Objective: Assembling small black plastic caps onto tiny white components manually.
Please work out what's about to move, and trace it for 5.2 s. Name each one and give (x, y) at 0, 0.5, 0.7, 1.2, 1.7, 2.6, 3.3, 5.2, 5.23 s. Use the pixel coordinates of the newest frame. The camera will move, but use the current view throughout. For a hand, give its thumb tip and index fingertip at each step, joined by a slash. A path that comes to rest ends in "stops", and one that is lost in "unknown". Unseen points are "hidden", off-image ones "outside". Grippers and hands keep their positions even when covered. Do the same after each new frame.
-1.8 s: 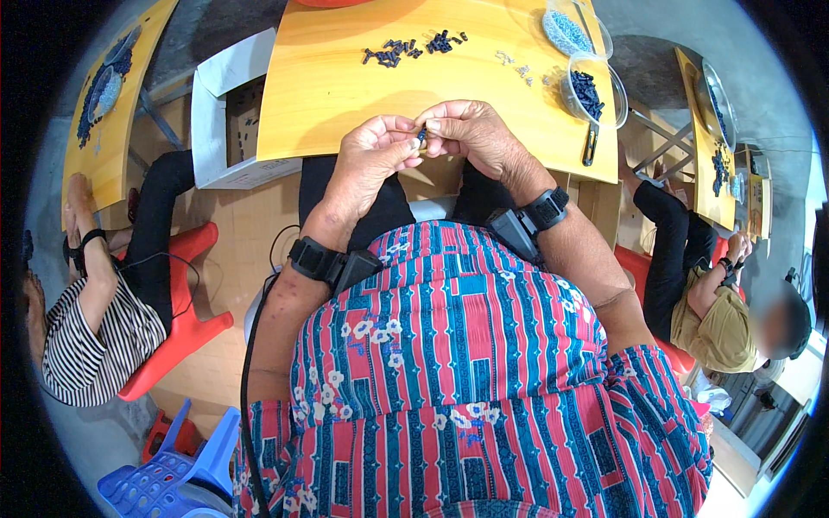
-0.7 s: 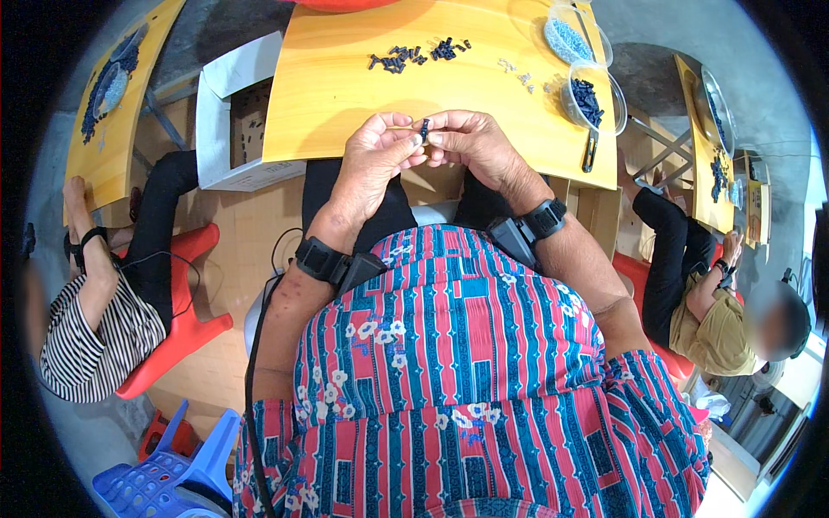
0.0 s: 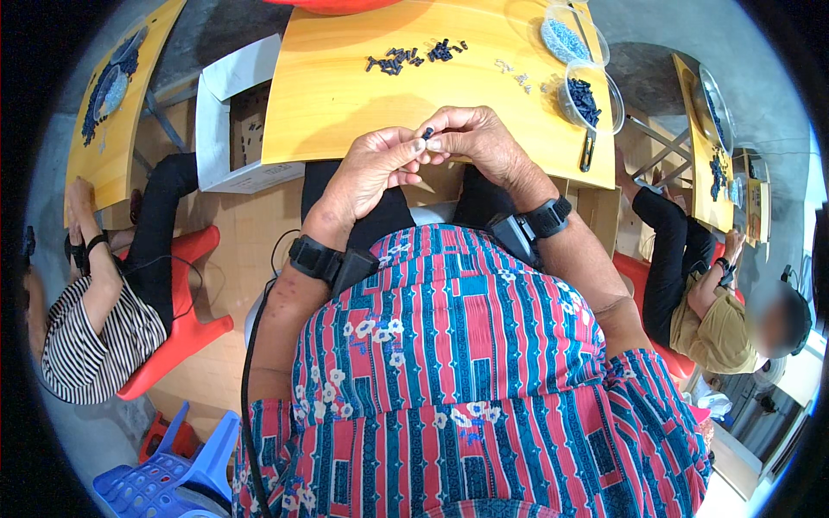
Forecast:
left hand: (415, 140)/(425, 145) (421, 137)/(428, 141) (420, 141)/(427, 143) (415, 141)/(425, 143) (423, 139)/(433, 139) (427, 141)/(424, 135) (433, 146)/(429, 140) (431, 137)/(426, 131) (431, 136)/(426, 131)
right hand: (428, 141)/(417, 132) (438, 126)/(426, 119) (437, 125)/(425, 122) (433, 130)/(422, 126) (441, 124)/(426, 120) (444, 128)/(440, 126) (440, 132)/(440, 132) (443, 132)/(437, 126) (443, 132)/(436, 125)

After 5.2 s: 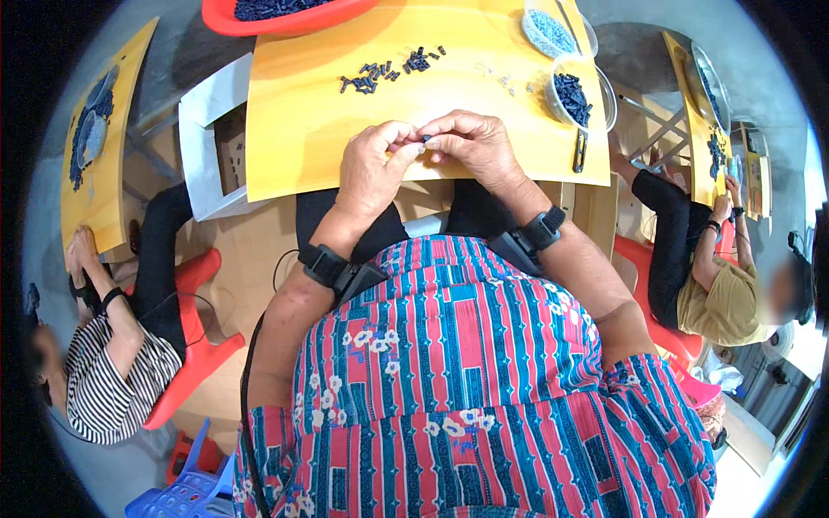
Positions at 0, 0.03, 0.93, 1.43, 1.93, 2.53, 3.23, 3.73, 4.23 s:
small black plastic cap: (426, 137) (424, 137) (425, 146) hidden hidden (407, 150) (421, 150) (448, 126) hidden
left hand: (419, 147)/(413, 141) (418, 147)/(412, 141) (425, 155)/(417, 151) (428, 162)/(421, 157) (429, 171)/(421, 166) (409, 158)/(408, 160) (412, 157)/(416, 154) stops
right hand: (430, 141)/(423, 134) (429, 140)/(422, 134) (429, 142)/(430, 144) (429, 155)/(438, 156) (428, 164)/(436, 164) (420, 168)/(403, 142) (427, 165)/(414, 143) (453, 138)/(445, 113) (567, 101)/(574, 84)

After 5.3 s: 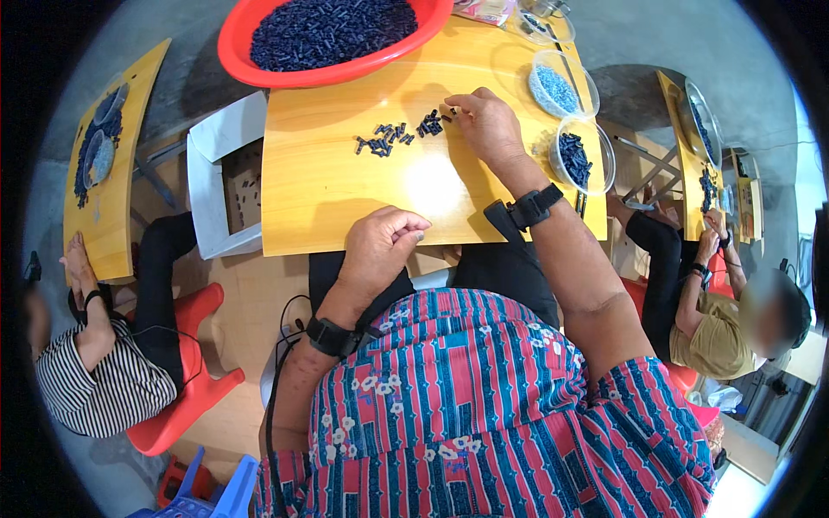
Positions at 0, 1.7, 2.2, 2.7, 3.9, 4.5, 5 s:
small black plastic cap: hidden hidden (438, 154) (409, 186) (411, 201) (409, 210) (409, 214)
left hand: (416, 234)/(421, 227) (414, 228)/(419, 222) (411, 209)/(417, 202) (404, 199)/(407, 182) (412, 209)/(410, 204) (406, 218)/(405, 212) (406, 221)/(405, 215)
right hand: (460, 117)/(450, 105) (438, 120)/(427, 116) (443, 163)/(433, 134) (418, 194)/(404, 171) (440, 191)/(437, 187) (483, 136)/(485, 128) (480, 145)/(479, 137)

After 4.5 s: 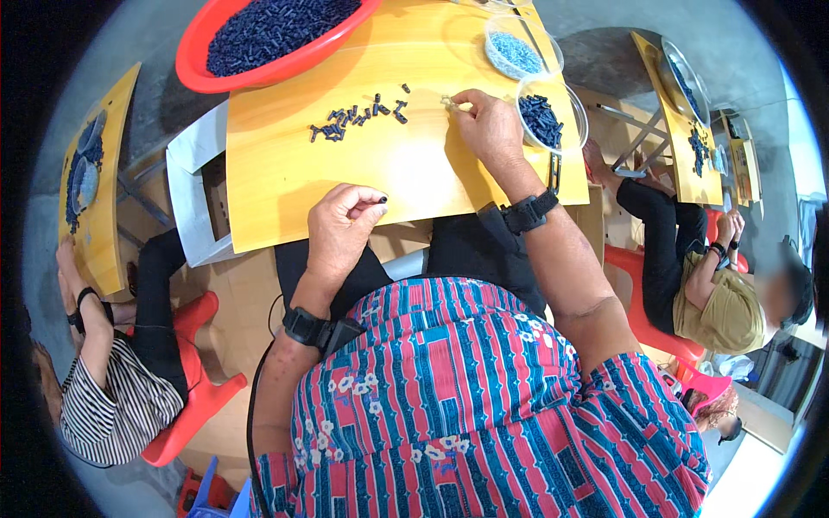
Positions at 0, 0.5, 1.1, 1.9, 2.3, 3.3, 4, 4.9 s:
small black plastic cap: (382, 199) (382, 204) (384, 200) (386, 199) (384, 190) (389, 191) (390, 187) (388, 181)
left hand: (380, 208)/(379, 202) (380, 211)/(379, 205) (382, 209)/(380, 201) (384, 209)/(384, 201) (383, 200)/(382, 194) (389, 199)/(389, 195) (390, 196)/(390, 192) (393, 188)/(391, 185)
right hand: (456, 113)/(458, 104) (454, 123)/(453, 114) (455, 131)/(463, 124) (456, 124)/(457, 122) (427, 153)/(427, 148) (402, 184)/(398, 177) (402, 182)/(398, 175) (399, 179)/(389, 172)

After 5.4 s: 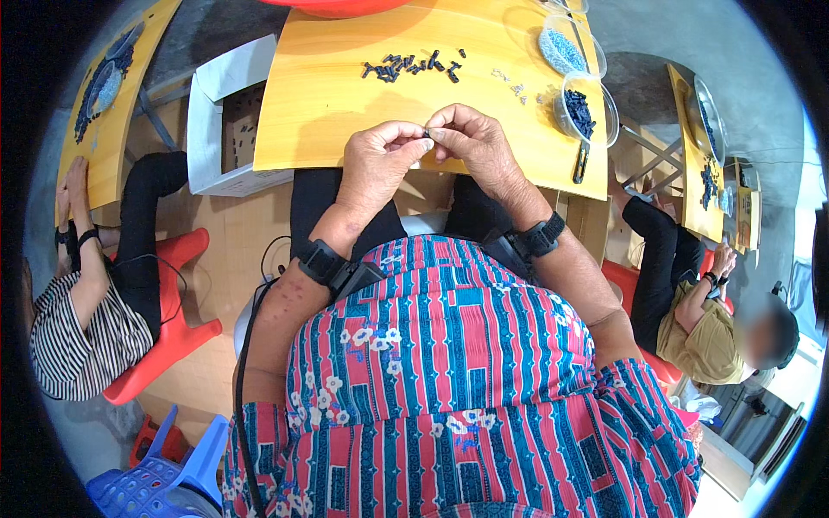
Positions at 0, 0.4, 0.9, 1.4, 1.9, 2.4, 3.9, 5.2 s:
right hand: (433, 130)/(427, 130) (432, 131)/(427, 130) (434, 136)/(433, 133) (437, 137)/(433, 131) (439, 140)/(430, 132) (444, 140)/(426, 115) (430, 144)/(421, 127) (426, 148)/(426, 128)

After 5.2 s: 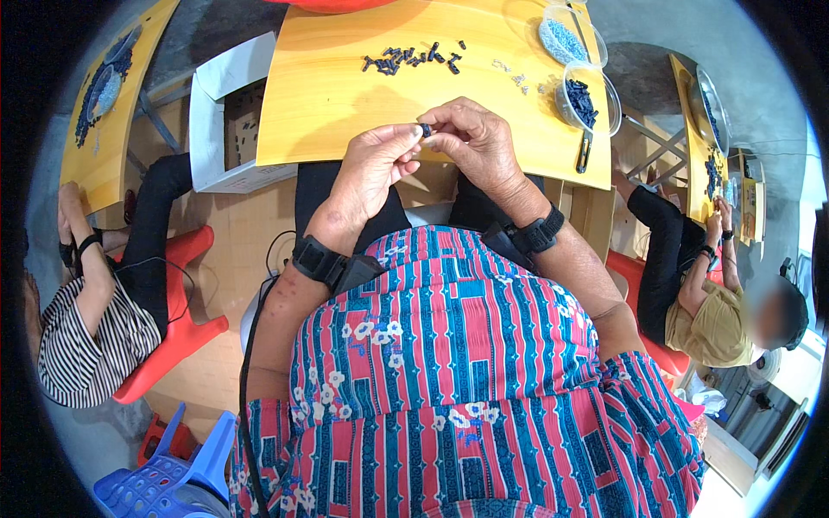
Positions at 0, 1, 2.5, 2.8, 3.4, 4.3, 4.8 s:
small black plastic cap: (425, 129) (417, 133) (418, 133) (417, 132) (410, 118) stops
tiny white component: hidden hidden hidden hidden (431, 128) (413, 122) hidden
left hand: (412, 128)/(421, 131) (415, 141)/(414, 138) (417, 144)/(412, 139) (417, 142)/(413, 136) (410, 125)/(410, 122) (409, 121)/(408, 116) (408, 121)/(407, 115)
right hand: (425, 141)/(424, 122) (467, 94)/(472, 88) (484, 111)/(481, 106) (476, 120)/(473, 117) (440, 130)/(435, 108) (416, 126)/(412, 124) (419, 120)/(413, 124)

